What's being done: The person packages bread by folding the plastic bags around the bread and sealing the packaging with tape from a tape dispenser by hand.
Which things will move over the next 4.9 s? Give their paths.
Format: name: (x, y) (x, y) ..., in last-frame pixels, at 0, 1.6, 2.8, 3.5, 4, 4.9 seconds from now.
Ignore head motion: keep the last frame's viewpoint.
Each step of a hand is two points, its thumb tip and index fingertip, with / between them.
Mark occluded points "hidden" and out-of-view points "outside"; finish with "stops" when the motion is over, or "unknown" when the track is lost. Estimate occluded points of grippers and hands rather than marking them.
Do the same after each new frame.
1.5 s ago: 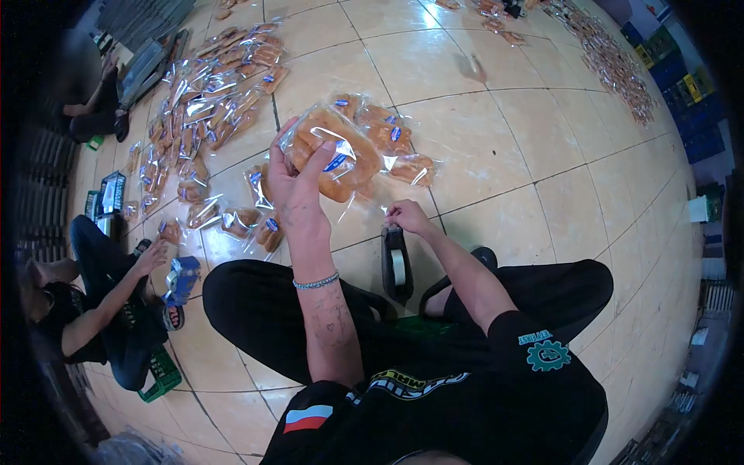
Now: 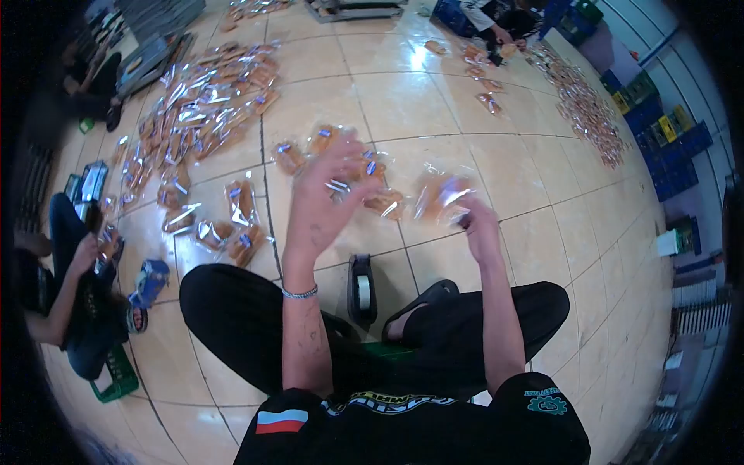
clear bag of bread rolls: (442, 195) (539, 121) stops
clear bag of bread rolls: (384, 202) (424, 222) (406, 194) (410, 220) (407, 214) (415, 203)
left hand: (375, 190)/(362, 140) (391, 202)/(369, 153) (415, 178)/(374, 129) (396, 174)/(394, 156) (401, 179)/(397, 163) (409, 183)/(406, 175)
right hand: (457, 203)/(449, 201) (438, 199)/(437, 198) (429, 169)/(437, 137) (433, 176)/(423, 168) (436, 178)/(425, 165) (439, 172)/(437, 167)

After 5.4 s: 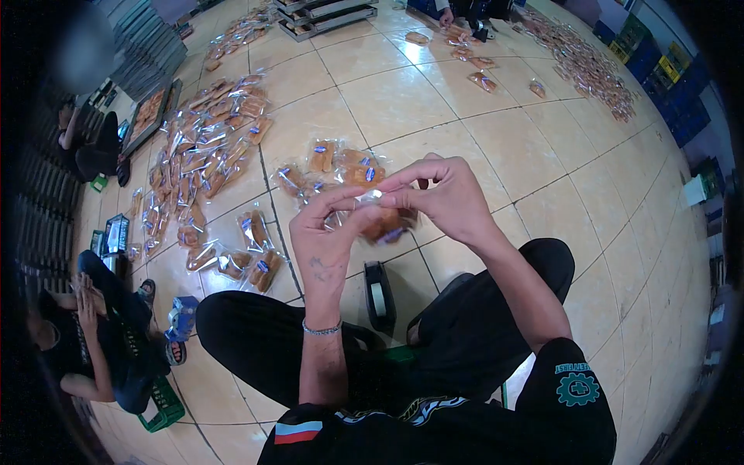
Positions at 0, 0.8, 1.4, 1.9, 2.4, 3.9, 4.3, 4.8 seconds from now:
clear bag of bread rolls: (385, 219) (390, 230) (343, 217) (286, 210) (284, 215) (345, 243) (405, 224) hidden
clear bag of bread rolls: hidden (312, 201) (312, 201) (312, 201) (312, 201) (312, 201) (312, 201) (329, 214)
left hand: (368, 199)/(362, 193) (357, 202)/(361, 204) (341, 219)/(329, 195) (298, 220)/(271, 198) (289, 212)/(264, 191) (325, 243)/(327, 217) (314, 233)/(275, 187) (244, 208)/(238, 197)
right hand: (385, 197)/(385, 185) (378, 193)/(395, 197) (357, 223)/(346, 189) (374, 274)/(382, 274) (372, 277)/(375, 272) (357, 208)/(361, 194) (424, 202)/(424, 209) (347, 200)/(352, 204)

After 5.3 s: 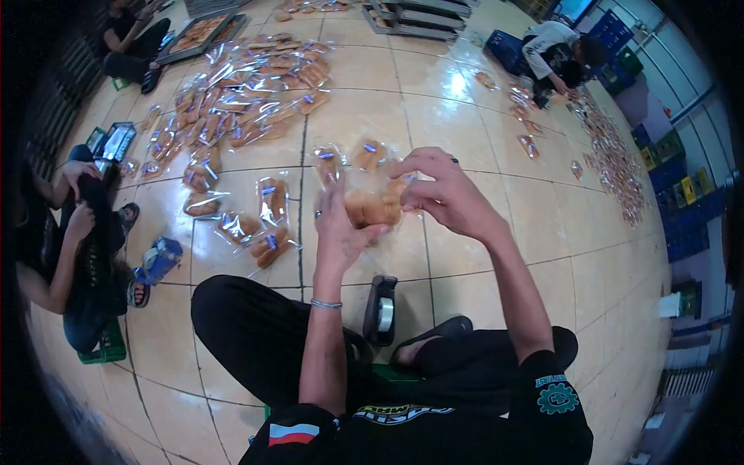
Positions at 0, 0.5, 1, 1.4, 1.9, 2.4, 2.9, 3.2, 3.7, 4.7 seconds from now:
clear bag of bread rolls: (372, 209) (468, 252) (532, 259) (466, 260) (467, 257) (471, 277) (462, 284) (460, 286) (475, 296) (473, 265)
left hand: (375, 210)/(348, 176) (425, 239)/(411, 195) (441, 238)/(429, 198) (437, 229)/(411, 185) (433, 224)/(413, 187) (426, 224)/(428, 212) (430, 236)/(430, 222) (430, 238)/(429, 224) (441, 245)/(441, 238) (435, 247)/(430, 232)
right hand: (410, 202)/(411, 193) (466, 220)/(465, 212) (477, 220)/(487, 219) (447, 242)/(464, 195) (450, 232)/(477, 193) (464, 232)/(456, 215) (459, 243)/(445, 228) (464, 242)/(454, 226) (465, 246)/(469, 236) (457, 242)/(459, 229)

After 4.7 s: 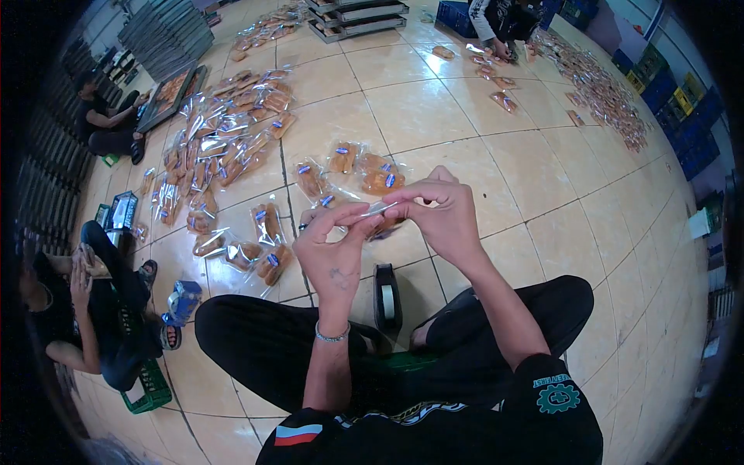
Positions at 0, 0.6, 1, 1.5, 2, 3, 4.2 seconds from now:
clear bag of bread rolls: (381, 221) (389, 239) (370, 235) (347, 220) (330, 211) (357, 215) (505, 138)
left hand: (373, 218)/(362, 205) (366, 220)/(364, 222) (348, 211)/(344, 210) (359, 223)/(331, 189) (340, 205)/(313, 180) (367, 218)/(352, 183) (250, 207)/(245, 199)
right hand: (394, 208)/(390, 194) (392, 211)/(407, 214) (375, 226)/(376, 205) (397, 194)/(391, 199) (382, 278)/(384, 275) (369, 192)/(368, 177) (476, 205)/(470, 203)

